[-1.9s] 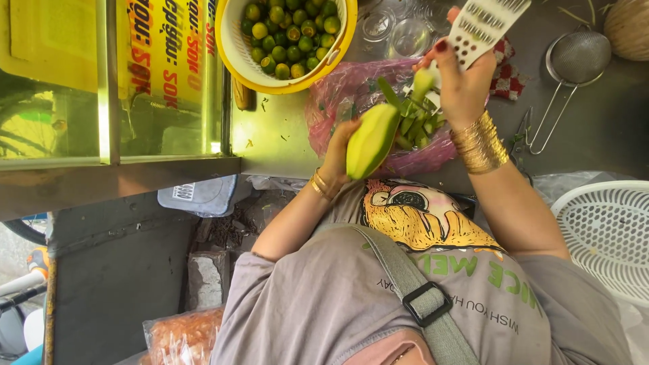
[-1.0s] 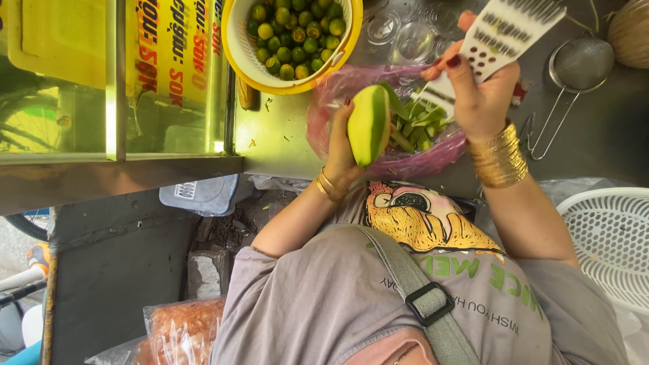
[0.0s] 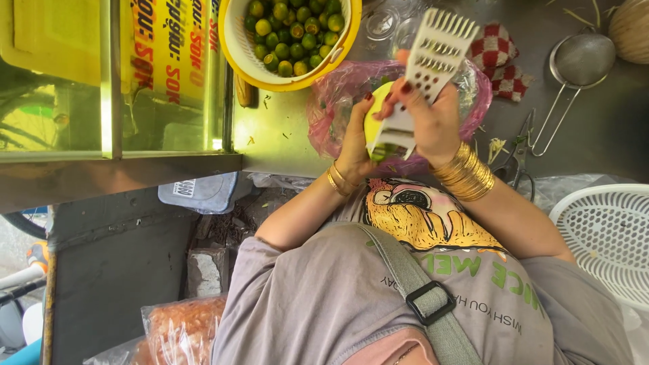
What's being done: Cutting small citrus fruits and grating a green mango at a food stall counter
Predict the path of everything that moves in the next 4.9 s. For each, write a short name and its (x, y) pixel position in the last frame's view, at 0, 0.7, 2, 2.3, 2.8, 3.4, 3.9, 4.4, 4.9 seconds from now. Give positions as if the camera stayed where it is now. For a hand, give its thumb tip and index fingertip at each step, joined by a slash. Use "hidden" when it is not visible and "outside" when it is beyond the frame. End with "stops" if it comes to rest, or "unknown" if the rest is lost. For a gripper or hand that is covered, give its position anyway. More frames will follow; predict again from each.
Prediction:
white plastic grater-peeler: (426, 81) (445, 61) (525, 110) (508, 108) (505, 109) (504, 120) (495, 116) (486, 116) (535, 79)
green mango: (379, 120) (381, 138) outside hidden hidden hidden hidden hidden hidden
green mango: hidden hidden hidden hidden hidden hidden hidden outside (360, 101)
left hand: (374, 101)/(383, 115) (370, 118)/(398, 123) outside outside outside outside outside outside (327, 78)/(355, 58)
right hand: (402, 84)/(394, 63) (429, 52)/(426, 32) (501, 102)/(509, 77) (484, 99)/(478, 91) (480, 106)/(489, 81) (477, 111)/(462, 118) (468, 108)/(454, 119) (459, 107)/(444, 121) (509, 88)/(515, 44)

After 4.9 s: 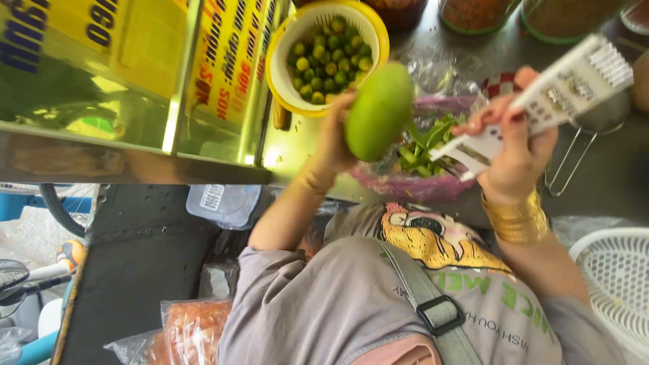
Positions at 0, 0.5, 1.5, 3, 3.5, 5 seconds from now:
white plastic grater-peeler: (537, 106) (443, 113) (475, 96) (444, 112) (442, 118) (485, 93)
green mango: (379, 112) (398, 160) (392, 150) (396, 170) (398, 148) (398, 168)
left hand: (353, 97)/(379, 85) (389, 136)/(408, 137) (377, 133)/(405, 136) (385, 159)/(404, 148) (389, 130)/(409, 140) (387, 158)/(410, 160)
right hand: (514, 113)/(519, 77) (431, 103)/(428, 90) (448, 101)/(444, 83) (435, 97)/(427, 87) (421, 113)/(413, 125) (471, 78)/(477, 64)

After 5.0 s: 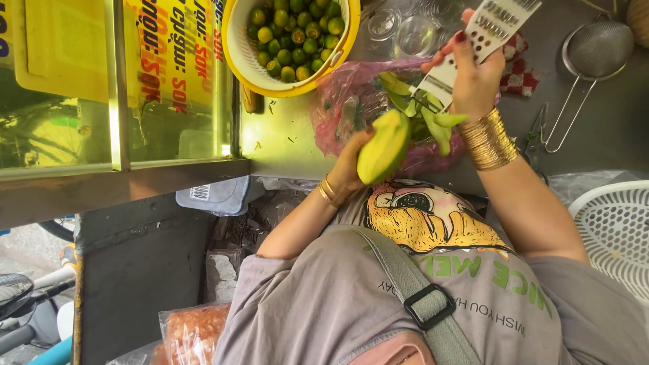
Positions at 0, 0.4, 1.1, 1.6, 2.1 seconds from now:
white plastic grater-peeler: (475, 49) (440, 70) (477, 51) (460, 69) (446, 52)
green mango: (383, 147) (386, 149) (391, 146) (384, 114) (384, 133)
left hand: (371, 134)/(397, 132) (375, 138)/(396, 116) (380, 132)/(410, 131) (368, 91)/(395, 92) (370, 115)/(393, 115)
right hand: (458, 33)/(464, 14) (429, 52)/(419, 40) (465, 34)/(470, 20) (425, 71)/(427, 42) (431, 40)/(426, 24)

